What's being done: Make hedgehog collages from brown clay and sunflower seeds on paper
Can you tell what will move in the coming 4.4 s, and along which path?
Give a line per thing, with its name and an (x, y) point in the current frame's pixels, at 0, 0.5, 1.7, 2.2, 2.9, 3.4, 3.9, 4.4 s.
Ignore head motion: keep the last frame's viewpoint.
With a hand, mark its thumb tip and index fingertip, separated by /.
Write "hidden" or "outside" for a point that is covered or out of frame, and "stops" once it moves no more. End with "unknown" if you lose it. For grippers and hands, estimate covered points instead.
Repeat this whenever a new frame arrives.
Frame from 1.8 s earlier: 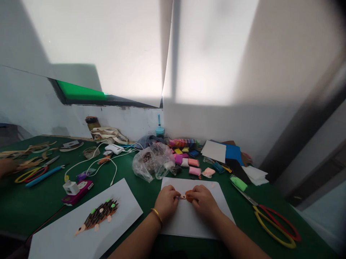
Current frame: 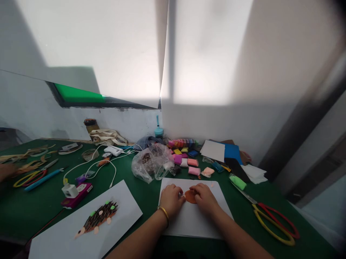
left hand: (184, 198)/(182, 195) (184, 201)/(182, 194) (181, 200)/(182, 200) (181, 200)/(183, 201) (181, 201)/(181, 201) (181, 201)/(184, 197) (184, 207)/(183, 187) (186, 211)/(187, 191)
right hand: (199, 196)/(190, 190) (199, 196)/(190, 191) (193, 199)/(184, 196) (193, 200)/(186, 199) (194, 202)/(184, 197) (195, 199)/(186, 194) (211, 198)/(202, 189) (211, 200)/(199, 190)

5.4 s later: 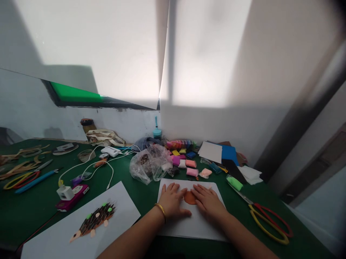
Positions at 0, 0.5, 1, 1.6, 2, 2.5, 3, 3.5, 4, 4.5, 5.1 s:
small peach clay piece: hidden hidden hidden hidden hidden (184, 182) (182, 182) (174, 181) (177, 181) (191, 210) (181, 192)
small peach clay piece: hidden hidden (207, 183) (191, 187) (190, 188) (197, 184) (204, 183) (203, 182) (205, 186) stops
left hand: (192, 217)/(187, 188) (191, 213)/(181, 185) (191, 206)/(185, 183) (190, 188)/(191, 189) (192, 191)/(191, 190) (186, 185)/(186, 182) (182, 184)/(181, 182) (176, 179)/(174, 181) (177, 180)/(177, 182) (192, 210)/(187, 213) (181, 193)/(182, 191)
right hand: (197, 201)/(191, 189) (198, 200)/(193, 190) (208, 183)/(207, 186) (193, 190)/(192, 189) (193, 193)/(191, 194) (200, 188)/(198, 188) (206, 186)/(203, 185) (205, 183)/(202, 183) (207, 183)/(203, 179) (198, 214)/(193, 205) (205, 204)/(203, 190)

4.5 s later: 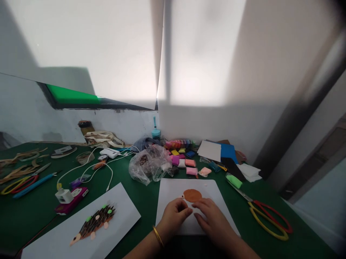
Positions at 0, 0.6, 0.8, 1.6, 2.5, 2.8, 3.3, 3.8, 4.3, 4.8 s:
small peach clay piece: (191, 210) (181, 192) (184, 189) (192, 195) (191, 197) (191, 198) (191, 198) (192, 201) stops
left hand: (192, 209)/(187, 213) (181, 193)/(181, 191) (183, 190)/(184, 188) (190, 192)/(193, 194) (189, 193)/(192, 200) (190, 194)/(193, 201) (191, 195)/(193, 200) (193, 200)/(192, 200) stops
right hand: (198, 213)/(193, 205) (204, 203)/(203, 190) (201, 196)/(195, 189) (192, 197)/(190, 195) (193, 198)/(191, 198) (192, 199)/(190, 198) (192, 199)/(192, 200) (192, 201)/(191, 201) (193, 201)/(193, 202) (193, 204)/(190, 199)

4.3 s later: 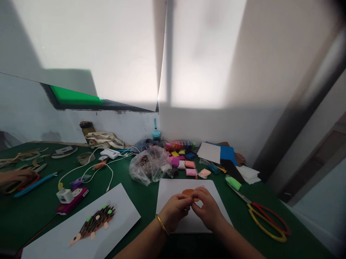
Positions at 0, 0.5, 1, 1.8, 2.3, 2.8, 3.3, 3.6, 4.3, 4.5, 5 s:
small peach clay piece: (192, 200) (191, 202) (191, 202) (192, 195) (195, 193) (195, 195) (194, 197) (195, 199) (189, 203) stops
left hand: (192, 199)/(193, 202) (192, 199)/(191, 202) (191, 198)/(191, 203) (181, 187)/(193, 195) (185, 187)/(201, 193) (195, 196)/(195, 197) (194, 198)/(193, 202) (182, 191)/(184, 192) (176, 191)/(179, 193) (177, 191)/(179, 193) (182, 204)/(190, 202)
right hand: (193, 201)/(192, 202) (193, 205)/(190, 200) (191, 202)/(190, 200) (195, 199)/(192, 195) (197, 195)/(196, 195) (198, 192)/(197, 197) (195, 196)/(194, 200) (195, 198)/(195, 199) (193, 204)/(193, 207) (193, 205)/(193, 208) (196, 205)/(195, 204)

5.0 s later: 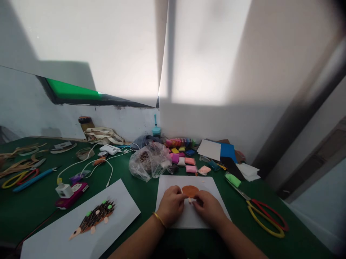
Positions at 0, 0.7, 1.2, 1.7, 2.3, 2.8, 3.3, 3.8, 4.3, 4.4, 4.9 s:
small peach clay piece: (203, 181) (203, 181) (203, 181) (203, 181) (204, 180) (192, 187) (189, 190) (190, 194) stops
left hand: (182, 200)/(190, 198) (187, 202)/(192, 200) (188, 202)/(193, 201) (184, 201)/(192, 196) (183, 201)/(190, 199) (191, 189)/(192, 191) (188, 186)/(190, 194) (190, 189)/(191, 198) (189, 192)/(189, 196) stops
right hand: (196, 201)/(195, 200) (204, 192)/(200, 191) (204, 193)/(199, 191) (203, 194)/(199, 192) (206, 182)/(203, 179) (194, 190)/(192, 191) (192, 192)/(190, 194) (192, 194)/(189, 193) (192, 195)/(190, 195) (192, 195)/(190, 196) (191, 198)/(189, 195)

